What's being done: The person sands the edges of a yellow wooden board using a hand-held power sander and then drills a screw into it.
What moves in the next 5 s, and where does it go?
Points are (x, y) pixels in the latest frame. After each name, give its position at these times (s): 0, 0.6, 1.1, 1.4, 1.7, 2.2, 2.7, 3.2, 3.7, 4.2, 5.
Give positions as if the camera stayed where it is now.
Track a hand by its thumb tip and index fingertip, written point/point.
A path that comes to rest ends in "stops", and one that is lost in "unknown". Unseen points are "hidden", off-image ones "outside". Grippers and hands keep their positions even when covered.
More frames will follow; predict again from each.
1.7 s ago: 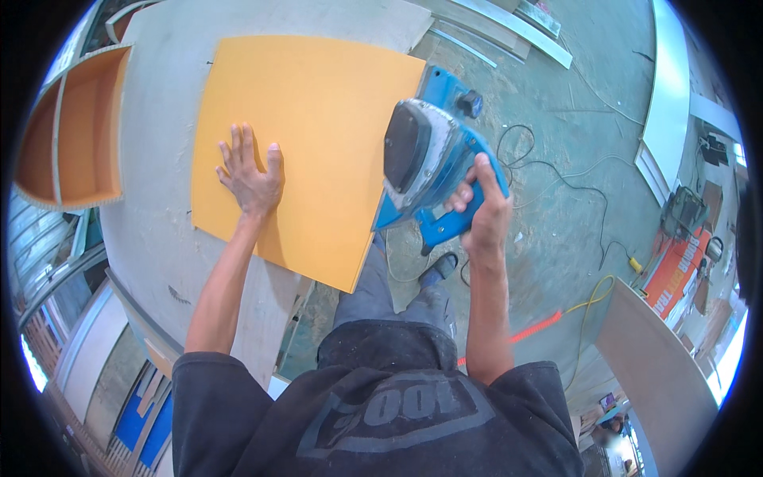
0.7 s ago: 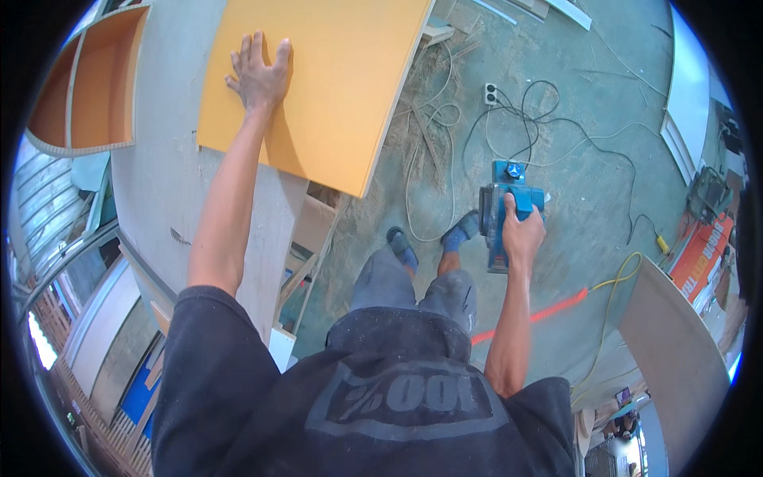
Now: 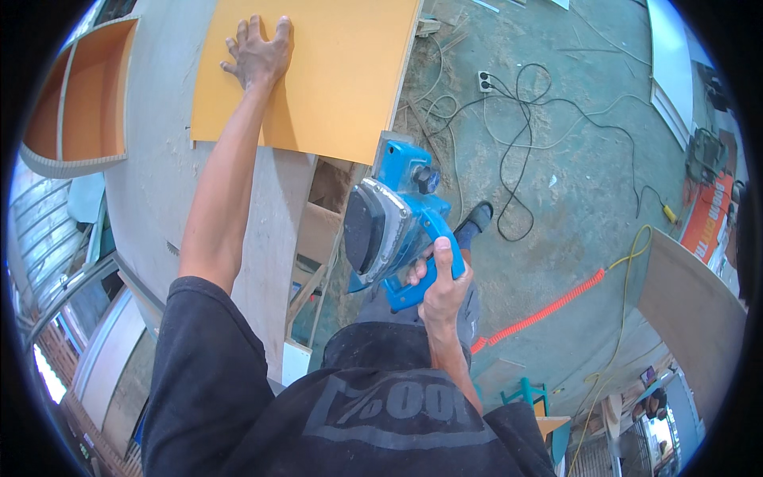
blue electric hand planer: (397, 224) (418, 139) (437, 68) (448, 21) outside outside (425, 203) (402, 208) (420, 133) (443, 41) outside
right hand: (444, 237)/(425, 253) (469, 150)/(456, 169) (490, 75)/(478, 96) (501, 20)/(489, 42) outside/(499, 3) outside (479, 213)/(458, 227) (447, 223)/(434, 236) (471, 144)/(458, 164) (496, 40)/(484, 63) outside

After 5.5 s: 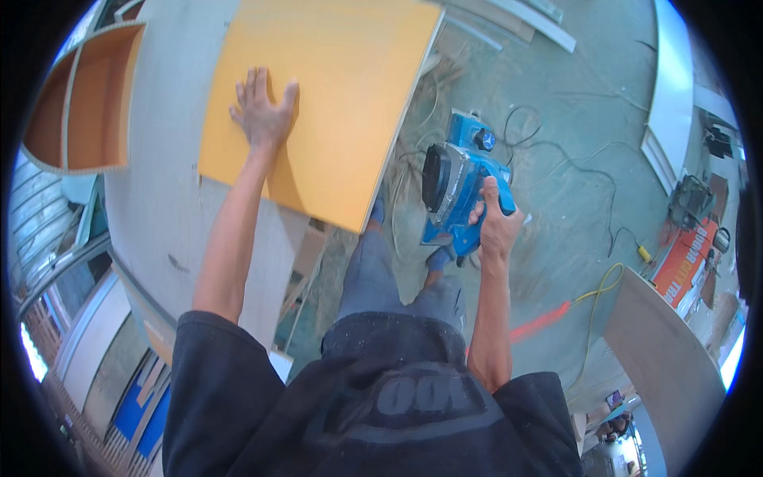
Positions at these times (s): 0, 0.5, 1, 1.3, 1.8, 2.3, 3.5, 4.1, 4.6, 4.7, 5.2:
blue electric hand planer: (463, 186) (389, 274) (372, 274) (380, 249) (403, 191) (436, 105) (431, 259) (378, 256) (387, 230) (387, 232) (395, 202)
left hand: (295, 85)/(261, 68) (296, 75)/(260, 59) (295, 80)/(257, 63) (296, 82)/(257, 66) (296, 87)/(260, 69) (296, 91)/(262, 71) (292, 83)/(256, 69) (296, 79)/(257, 63) (286, 98)/(248, 80) (280, 110)/(243, 92) (261, 148)/(223, 129)
right hand: (490, 177)/(480, 197) (432, 295)/(411, 295) (407, 292)/(395, 301) (417, 269)/(405, 278) (447, 208)/(430, 224) (490, 109)/(473, 133) (477, 268)/(455, 274) (417, 278)/(400, 286) (432, 251)/(414, 263) (434, 252)/(415, 264) (457, 214)/(435, 229)

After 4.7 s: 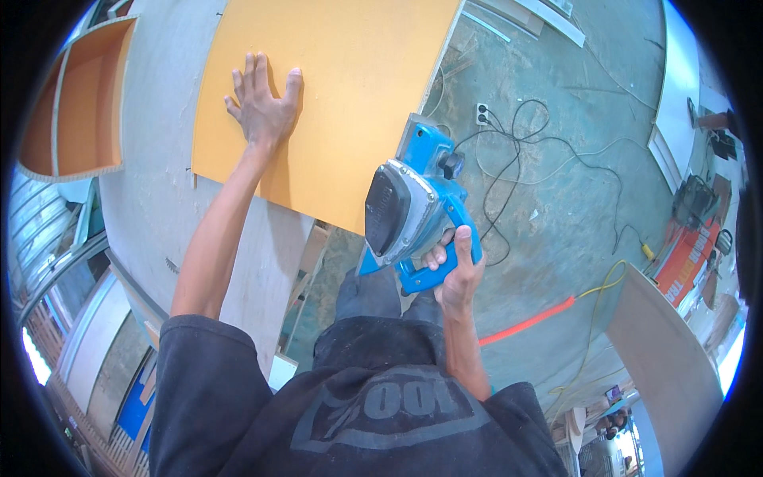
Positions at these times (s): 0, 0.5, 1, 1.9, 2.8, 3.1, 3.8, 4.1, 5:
blue electric hand planer: (416, 204) (431, 166) (488, 54) (391, 199) (474, 7) (487, 110) (450, 252) (387, 265) (381, 242)
left hand: (298, 75)/(258, 56) (275, 112)/(234, 91) (291, 89)/(253, 70) (277, 85)/(239, 67) (296, 68)/(259, 49) (291, 63)/(254, 47) (287, 57)/(250, 45) (288, 56)/(250, 43) (280, 73)/(240, 56)
right hand: (468, 226)/(445, 241) (500, 179)/(473, 198) (553, 42)/(530, 62) (443, 220)/(422, 236) outside/(517, 12) (516, 97)/(508, 118) (488, 252)/(467, 267) (442, 277)/(419, 283) (435, 259)/(413, 271)

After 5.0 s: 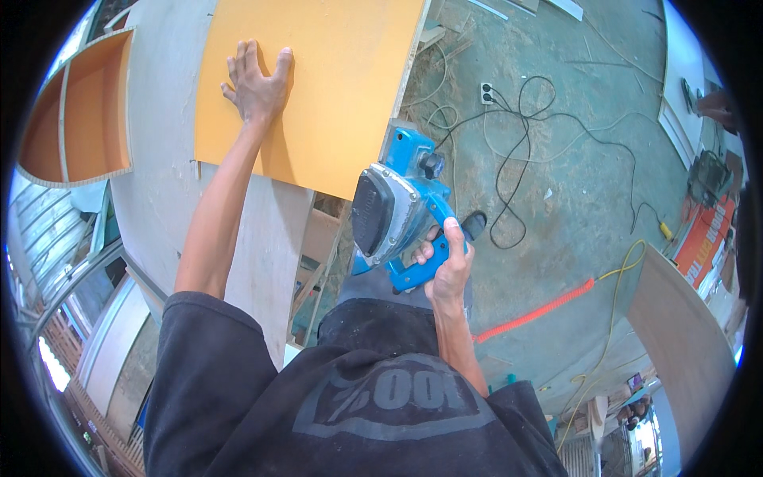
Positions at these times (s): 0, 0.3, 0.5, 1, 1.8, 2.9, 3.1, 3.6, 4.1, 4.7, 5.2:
blue electric hand planer: (399, 206) (404, 203) (406, 197) (421, 184) (478, 76) (502, 313) (449, 331) (390, 329) (387, 319) (388, 316) (389, 322)
left hand: (291, 54)/(250, 42) (278, 69)/(237, 56) unknown
right hand: (454, 220)/(433, 235) (462, 214)/(438, 232) (468, 210)/(444, 229) (497, 200)/(468, 221) (597, 80)/(557, 113) (518, 308)/(508, 317) (493, 344)/(477, 340) (434, 342)/(419, 340) (429, 336)/(413, 335) (433, 335)/(418, 335) (440, 342)/(424, 340)

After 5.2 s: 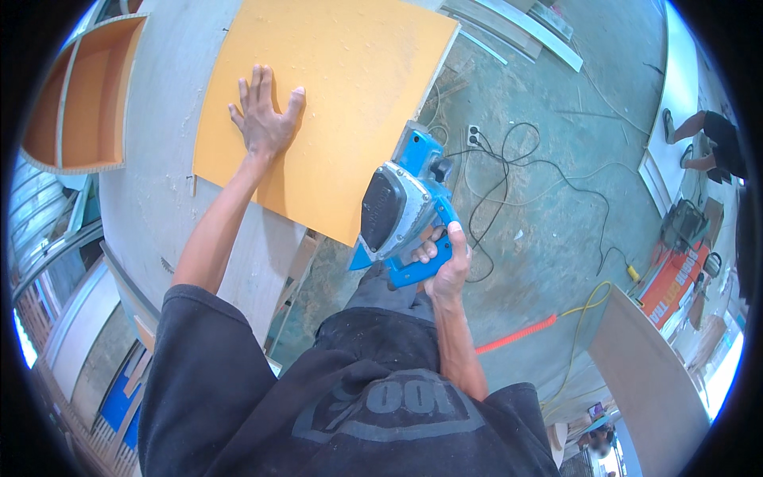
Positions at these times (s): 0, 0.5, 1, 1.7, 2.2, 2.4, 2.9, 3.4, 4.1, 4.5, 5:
blue electric hand planer: (407, 205) (412, 196) (414, 195) (494, 233) (505, 368) (502, 373) (492, 342) (497, 335) (471, 354) outside (286, 470)
left hand: (299, 94)/(265, 69) (280, 127)/(243, 100) unknown
right hand: (458, 225)/(438, 234) (471, 212)/(449, 224) (488, 202)/(463, 220) (538, 229)/(518, 236) (536, 371)/(525, 374) (528, 373)/(519, 378) (509, 342)/(504, 345) (506, 336)/(503, 340) (466, 362)/(481, 352) (382, 473)/(393, 464) (261, 459)/(269, 450)

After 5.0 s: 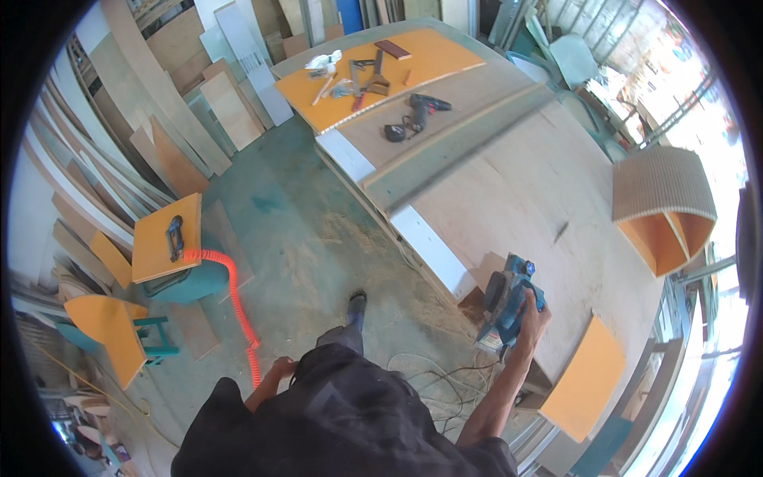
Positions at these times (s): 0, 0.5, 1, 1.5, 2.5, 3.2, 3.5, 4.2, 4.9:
blue electric hand planer: (510, 304) (495, 267) (496, 278) stops
black and red cordless drill: (424, 109) (424, 109) (424, 109) (432, 124) (394, 205) (346, 398) (400, 470) (593, 461) (606, 426)
small dark screw: hidden hidden hidden hidden hidden (431, 301) (523, 406) (571, 408) (590, 407)
left hand: (300, 362)/(291, 366) (259, 239)/(255, 244) (318, 85)/(315, 83) (322, 102)/(321, 99) (318, 64)/(318, 66) (440, 319)/(440, 313) (526, 414)/(525, 410) (596, 409)/(594, 406) (589, 411)/(589, 409)
right hand: (529, 288)/(525, 297) (514, 260)/(511, 268) (530, 212)/(541, 227) (414, 119)/(441, 115) (371, 194)/(395, 200) (342, 388)/(348, 390) (403, 465)/(413, 466) (594, 457)/(597, 455) (609, 424)/(605, 426)

